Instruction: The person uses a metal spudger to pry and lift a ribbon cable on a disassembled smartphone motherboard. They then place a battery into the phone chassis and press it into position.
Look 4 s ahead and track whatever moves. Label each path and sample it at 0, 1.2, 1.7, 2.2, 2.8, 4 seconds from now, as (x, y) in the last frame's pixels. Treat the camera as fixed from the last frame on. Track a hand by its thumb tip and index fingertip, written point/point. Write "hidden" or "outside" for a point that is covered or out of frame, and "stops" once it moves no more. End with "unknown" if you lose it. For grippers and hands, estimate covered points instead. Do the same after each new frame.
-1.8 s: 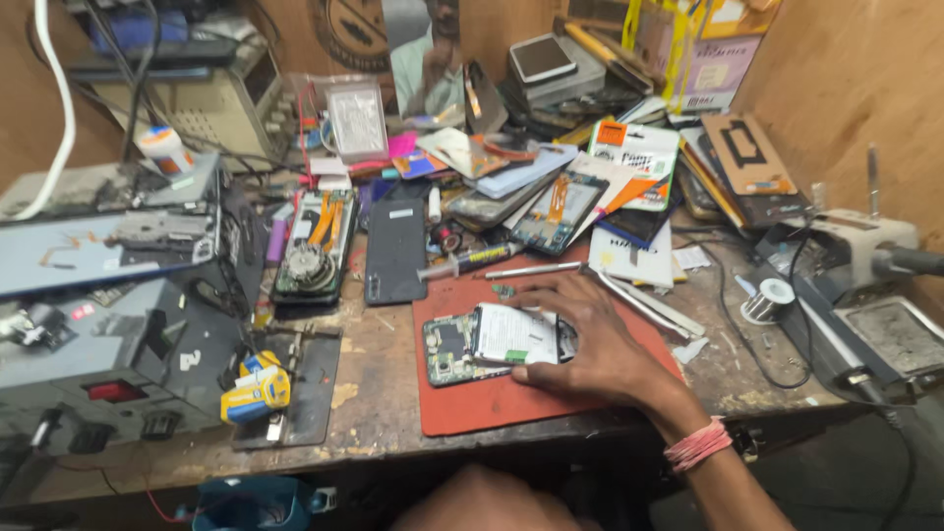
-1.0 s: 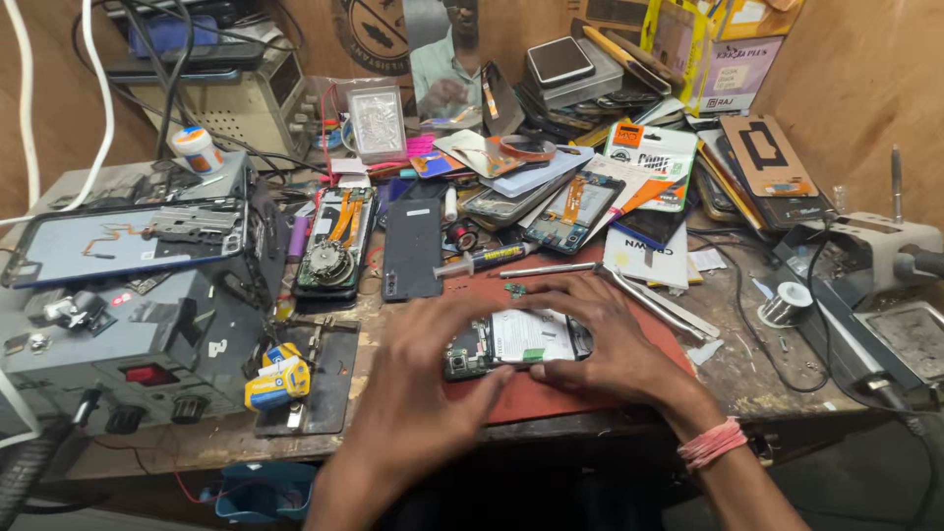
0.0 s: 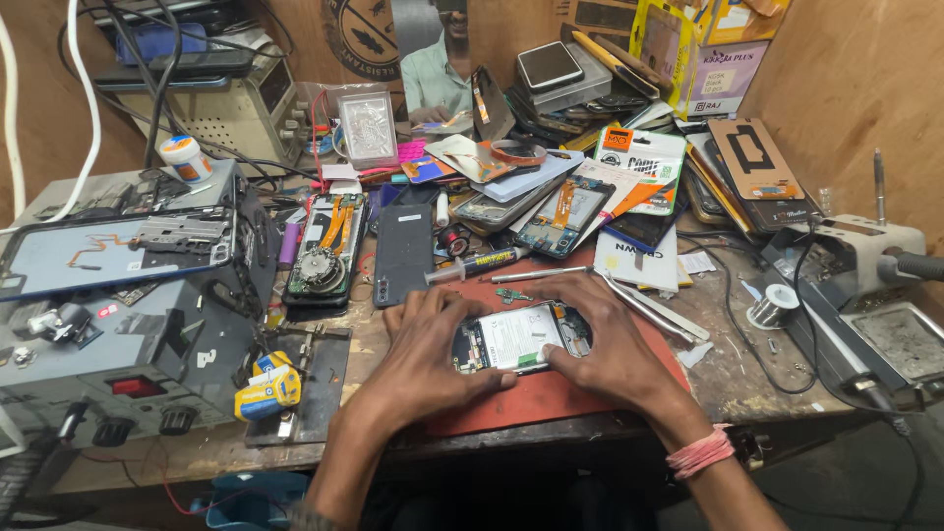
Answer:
opened smartphone chassis: (518, 339) (519, 319) stops
white phone battery with green tab: (521, 336) (534, 318) stops
left hand: (510, 387)/(485, 311) (485, 315)/(493, 282) (492, 308)/(496, 284) (490, 320)/(491, 285) (491, 314)/(493, 285) (483, 316)/(493, 284)
right hand: (552, 352)/(531, 290) (556, 319)/(561, 265) stops

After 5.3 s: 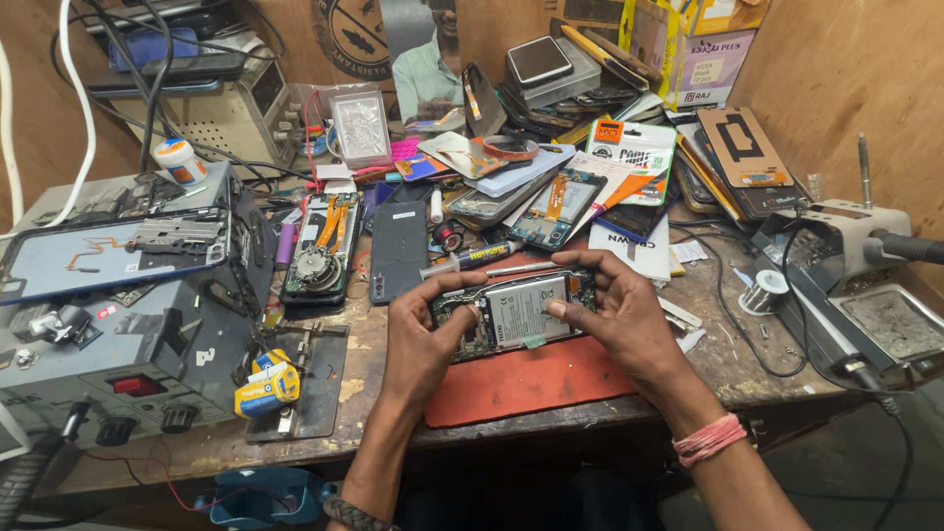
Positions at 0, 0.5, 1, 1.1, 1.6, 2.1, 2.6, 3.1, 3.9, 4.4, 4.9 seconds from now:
left hand: (476, 310)/(484, 280) (481, 313)/(485, 280) (477, 299)/(487, 279) (473, 299)/(486, 278) (475, 302)/(485, 277) (479, 300)/(485, 278) (483, 298)/(486, 280) (472, 307)/(485, 280) (476, 322)/(474, 268) (492, 337)/(477, 255) (488, 335)/(478, 258)

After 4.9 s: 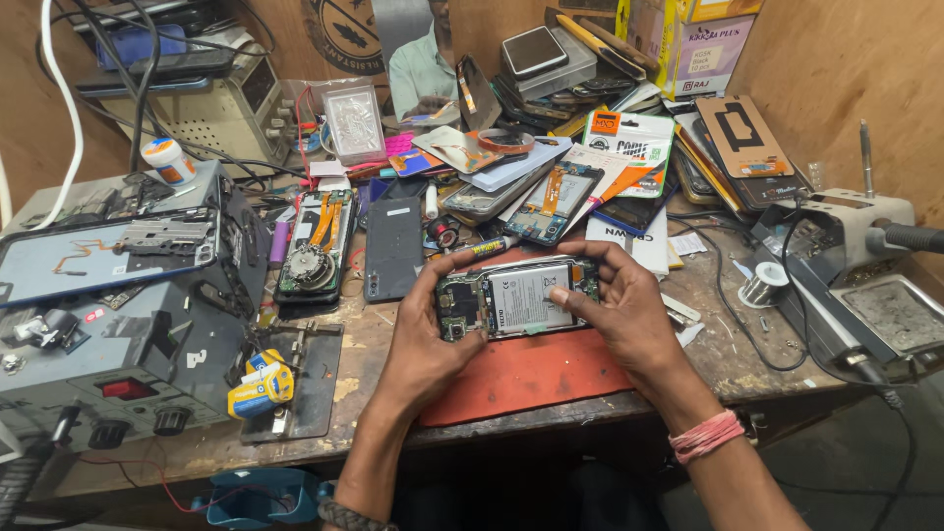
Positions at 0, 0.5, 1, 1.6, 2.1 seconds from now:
left hand: (484, 334)/(473, 256) (487, 332)/(474, 257) (489, 329)/(477, 265) (491, 329)/(477, 261) (489, 312)/(479, 269)
right hand: (553, 297)/(560, 251) (554, 296)/(561, 252) (552, 297)/(561, 251) (553, 295)/(562, 251) (579, 291)/(564, 245)

